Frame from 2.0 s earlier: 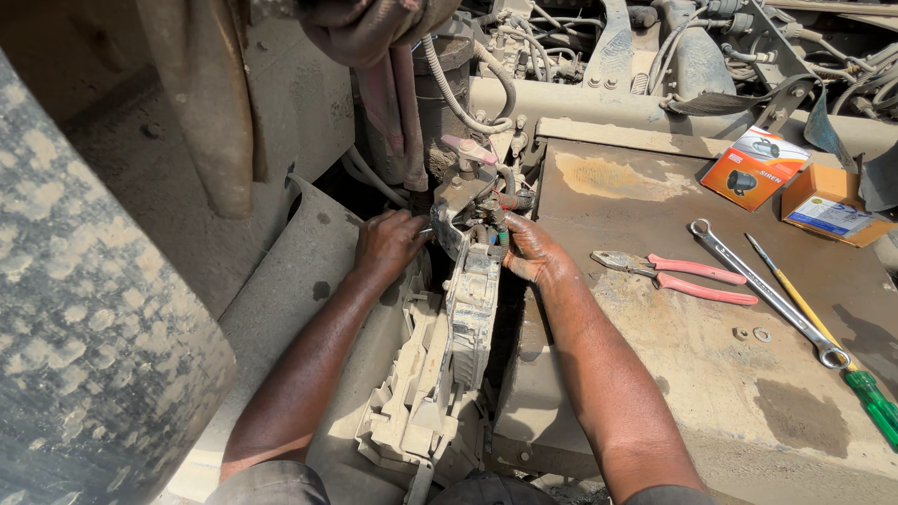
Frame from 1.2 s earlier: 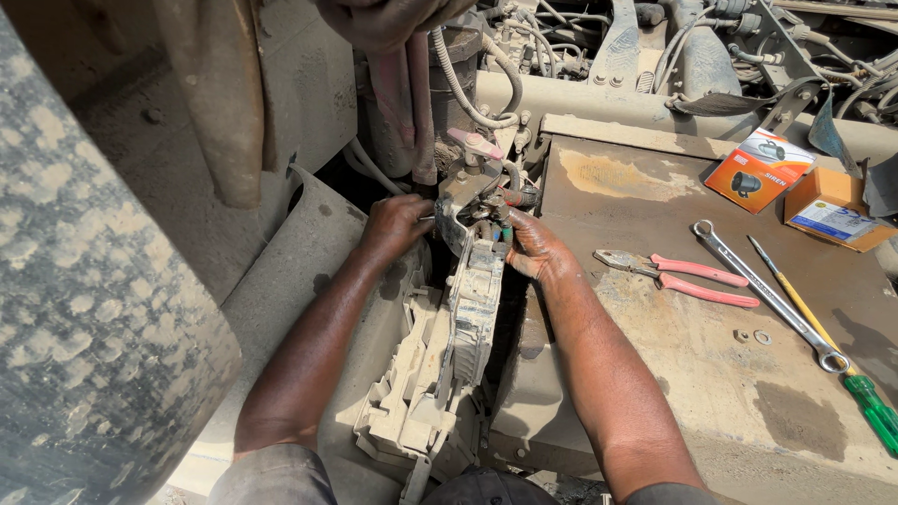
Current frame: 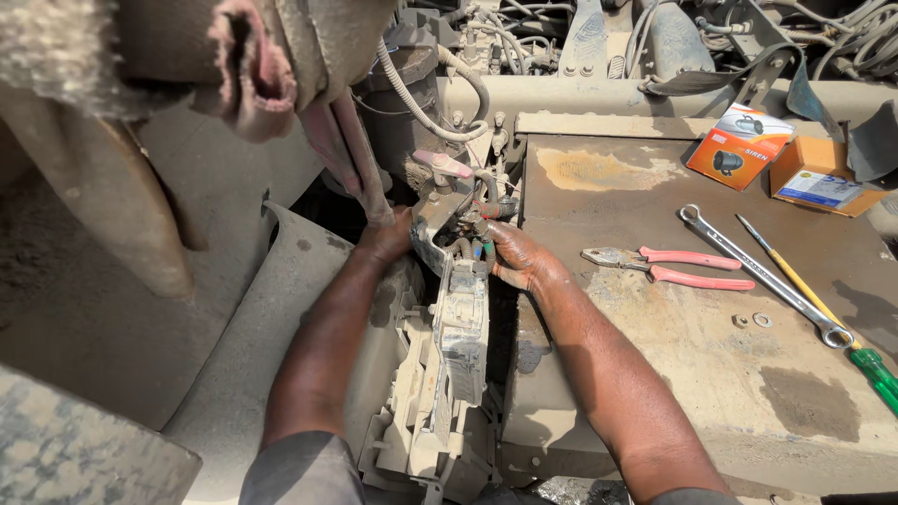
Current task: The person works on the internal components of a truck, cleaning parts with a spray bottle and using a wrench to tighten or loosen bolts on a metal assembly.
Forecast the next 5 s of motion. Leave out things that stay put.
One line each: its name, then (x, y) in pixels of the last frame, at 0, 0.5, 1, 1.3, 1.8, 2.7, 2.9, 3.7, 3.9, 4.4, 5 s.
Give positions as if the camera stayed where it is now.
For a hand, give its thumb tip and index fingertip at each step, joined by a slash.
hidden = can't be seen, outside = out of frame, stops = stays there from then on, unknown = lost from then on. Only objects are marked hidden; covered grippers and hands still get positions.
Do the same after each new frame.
small silver open-end wrench: hidden (400, 255) (406, 250) hidden hidden (390, 239) (390, 236) hidden hidden hidden hidden
left hand: (411, 218)/(409, 214) (398, 263)/(382, 264) (405, 260)/(410, 243) (407, 254)/(405, 239) (411, 246)/(410, 242) (398, 246)/(378, 248) (393, 250)/(381, 242) (410, 250)/(409, 236) (411, 247)/(409, 232) (420, 216)/(419, 208) (413, 232)/(412, 222)

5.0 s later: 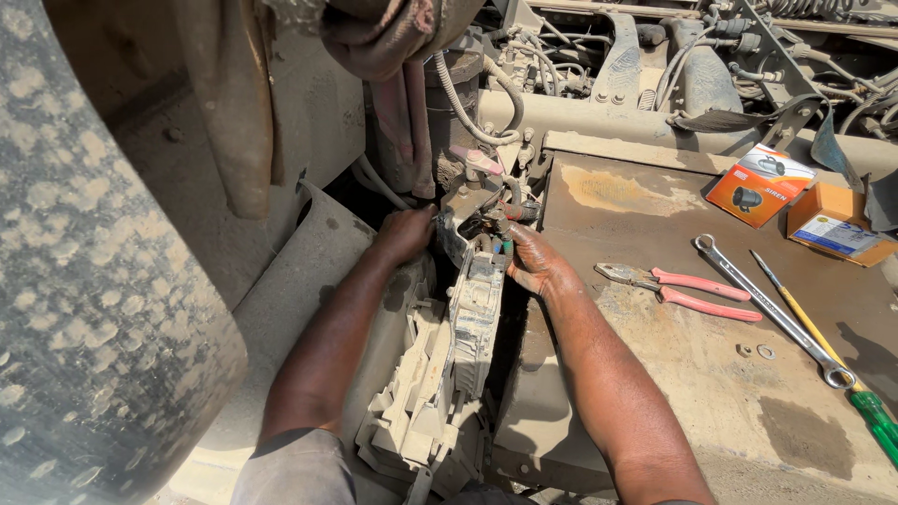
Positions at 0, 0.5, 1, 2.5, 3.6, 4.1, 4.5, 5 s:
left hand: (433, 224)/(433, 215) (417, 235)/(402, 227) (411, 228)/(399, 222) (431, 235)/(427, 225) (408, 231)/(390, 223) (419, 239)/(420, 223) (429, 233)/(427, 224) (426, 239)/(425, 228)
right hand: (500, 220)/(490, 224) (505, 221)/(497, 222) (505, 225)/(500, 228) (501, 222)/(493, 227) (488, 235)/(485, 232) stops

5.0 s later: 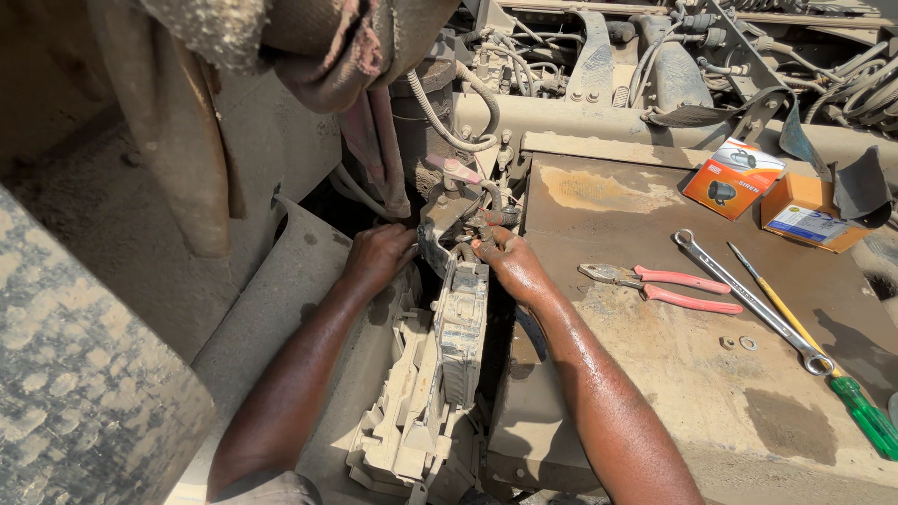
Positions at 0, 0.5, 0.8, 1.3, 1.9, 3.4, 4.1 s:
left hand: (415, 248)/(413, 237) (418, 245)/(417, 231) (416, 242)/(414, 230) (412, 235)/(413, 231) (413, 219)/(415, 214) (406, 252)/(390, 261) (416, 256)/(411, 241)

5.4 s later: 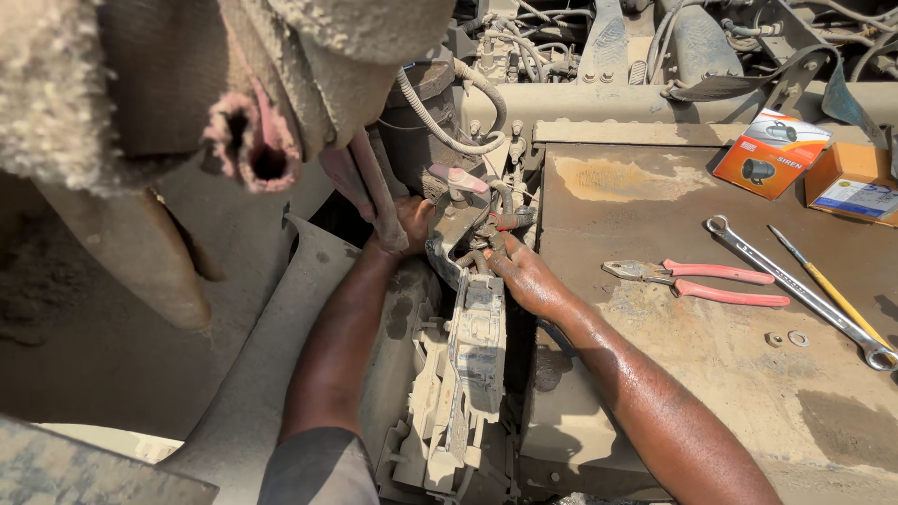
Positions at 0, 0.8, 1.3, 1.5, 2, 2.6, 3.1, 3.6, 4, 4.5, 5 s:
small silver open-end wrench: hidden (409, 252) hidden hidden hidden hidden hidden (308, 254) (387, 268) (397, 251) (408, 255)
left hand: (430, 215)/(430, 205) (385, 266)/(402, 250) (421, 256)/(417, 247) (419, 249)/(419, 247) (427, 201)/(428, 198) (416, 235)/(422, 228) (421, 226)/(429, 220) (317, 289)/(283, 302) (378, 289)/(370, 306) (371, 278)/(377, 260) (403, 271)/(412, 257)
right hand: (485, 250)/(485, 239) (482, 254)/(490, 231) (483, 250)/(484, 238) (483, 247)/(485, 231) (485, 248)/(486, 235) (481, 259)/(486, 245) (485, 252)/(480, 250) (483, 254)/(484, 258) stops

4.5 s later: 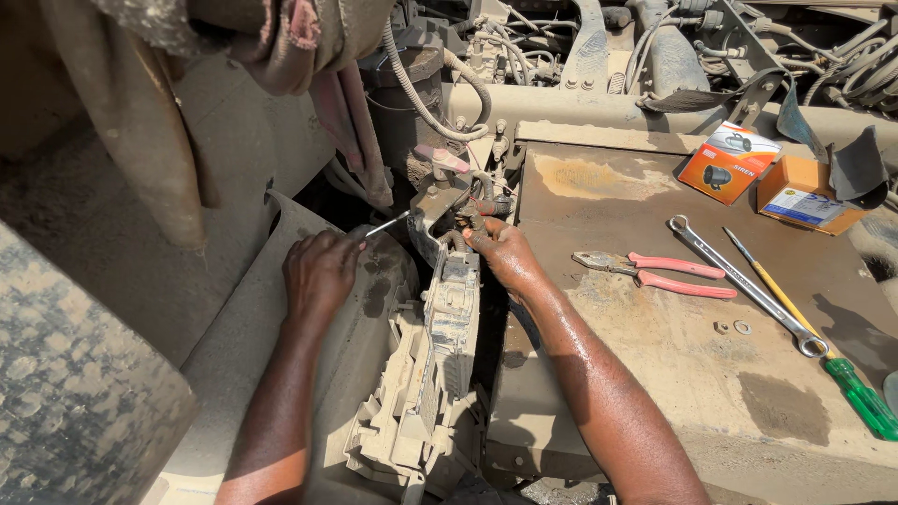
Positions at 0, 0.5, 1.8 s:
left hand: (357, 250)/(364, 233) (388, 246)/(397, 234) (407, 234)/(406, 231)

